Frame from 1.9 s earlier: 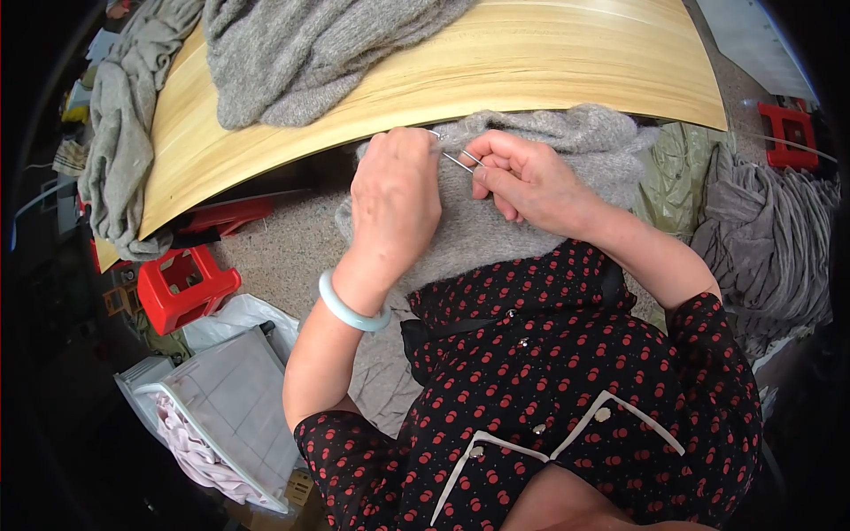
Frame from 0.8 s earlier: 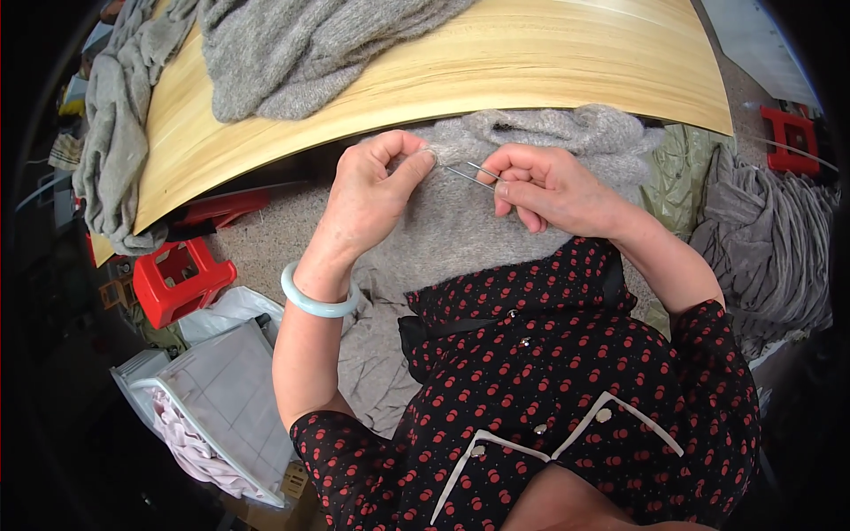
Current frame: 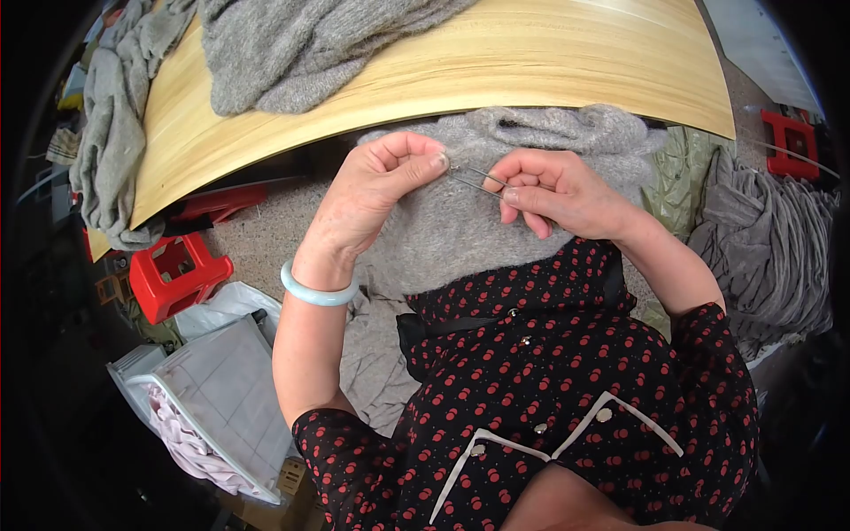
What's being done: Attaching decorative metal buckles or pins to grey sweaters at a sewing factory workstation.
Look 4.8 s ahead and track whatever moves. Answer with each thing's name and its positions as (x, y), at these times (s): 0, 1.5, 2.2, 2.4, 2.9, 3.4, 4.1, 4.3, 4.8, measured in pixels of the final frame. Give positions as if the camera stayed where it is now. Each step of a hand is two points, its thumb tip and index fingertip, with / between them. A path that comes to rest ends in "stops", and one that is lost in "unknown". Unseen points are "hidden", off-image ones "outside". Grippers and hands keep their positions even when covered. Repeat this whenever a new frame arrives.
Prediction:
grey knit sweater: (485, 206) (481, 207) (481, 185) (480, 187) (473, 181) (473, 204) (471, 211) (476, 215) (492, 204)
metal wire loop tool with black tip: (491, 189) (490, 195) (462, 192) (463, 201) (423, 177) (413, 160) (424, 147) (425, 146) (467, 131)
left hand: (440, 156)/(445, 153) (423, 141)/(427, 153) (443, 197)/(435, 188) (437, 178)/(439, 176) (380, 142)/(388, 153) (364, 112)/(377, 125) (400, 87)/(408, 100) (398, 85)/(409, 99) (444, 137)/(442, 124)
right hand: (506, 195)/(487, 191) (501, 202)/(482, 198) (479, 202)/(479, 204) (482, 209)/(482, 206) (492, 206)/(473, 197) (488, 202)/(460, 189) (476, 205)/(465, 197) (474, 206)/(464, 199) (451, 173)/(455, 184)

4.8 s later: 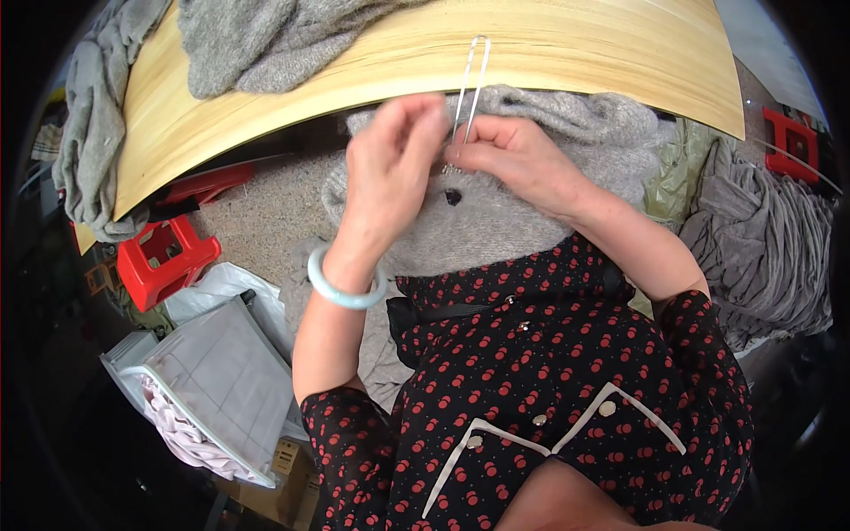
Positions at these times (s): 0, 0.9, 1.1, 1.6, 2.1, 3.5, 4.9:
metal wire loop tool with black tip: (466, 113) (480, 144) (483, 140) (487, 144) (446, 146) (501, 201) (503, 193)
left hand: (442, 119)/(439, 105) (448, 195)/(454, 182) (446, 199)/(451, 184) (443, 208)/(451, 192) (427, 176)/(437, 171) (437, 182)/(434, 171) (436, 176)/(440, 183)
right hand: (447, 158)/(451, 169) (479, 136)/(474, 154) (482, 130)/(479, 150) (485, 140)/(479, 157) (498, 148)/(491, 145) (522, 221)/(502, 210) (537, 202)/(519, 192)

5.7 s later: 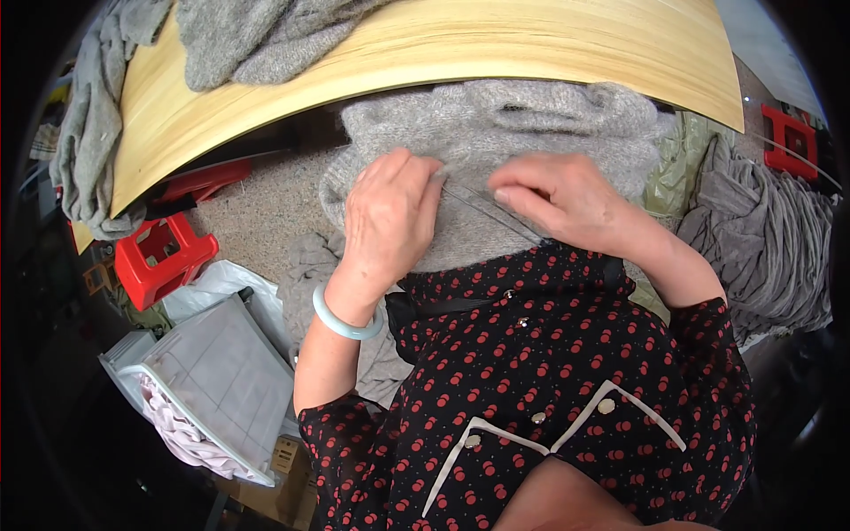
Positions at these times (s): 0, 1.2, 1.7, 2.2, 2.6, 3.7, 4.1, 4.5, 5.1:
grey knit sweater: (481, 175) (471, 202) (475, 194) (473, 200) (474, 200) (464, 199) (464, 203) (466, 205) (472, 192)
metal wire loop tool with black tip: (497, 212) (465, 194) (499, 218) (502, 213) (503, 213) (508, 225) (512, 229) (503, 224) (505, 206)
right hand: (506, 205)/(492, 186) (469, 178)/(466, 171) (464, 173)/(468, 168) (471, 183)/(458, 167) (466, 175)/(460, 167) (463, 167)/(457, 155) (457, 172)/(448, 157) (461, 167)/(452, 153) (464, 146)/(456, 131)

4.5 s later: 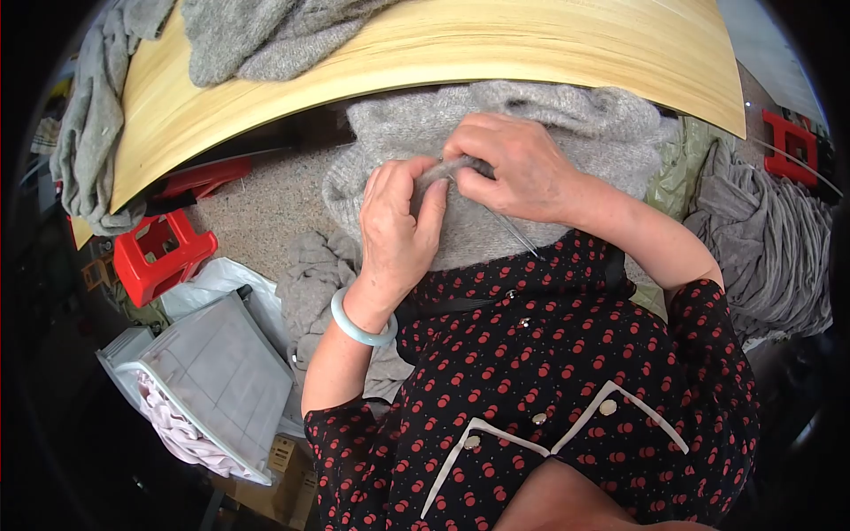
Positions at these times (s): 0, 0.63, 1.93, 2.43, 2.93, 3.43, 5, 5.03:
grey knit sweater: (471, 206) (477, 193) (469, 189) (478, 186) (480, 187) (482, 199) (492, 193) (492, 192)
metal wire loop tool with black tip: (507, 226) (510, 208) (479, 178) (486, 166) (493, 175) (493, 187) (436, 213) (435, 212)
left hand: (439, 187)/(430, 166) (434, 166)/(431, 155) (426, 149)/(427, 160) (436, 158)/(429, 158) (428, 163)/(423, 154) (429, 176)/(430, 171) (373, 154)/(390, 136) (377, 153)/(390, 134)
right hand: (466, 168)/(459, 154) (471, 147)/(463, 132) (487, 196)/(477, 159) (504, 178)/(480, 150) (505, 188)/(479, 157) (509, 199)/(481, 171) (438, 157)/(418, 133) (437, 155)/(420, 131)

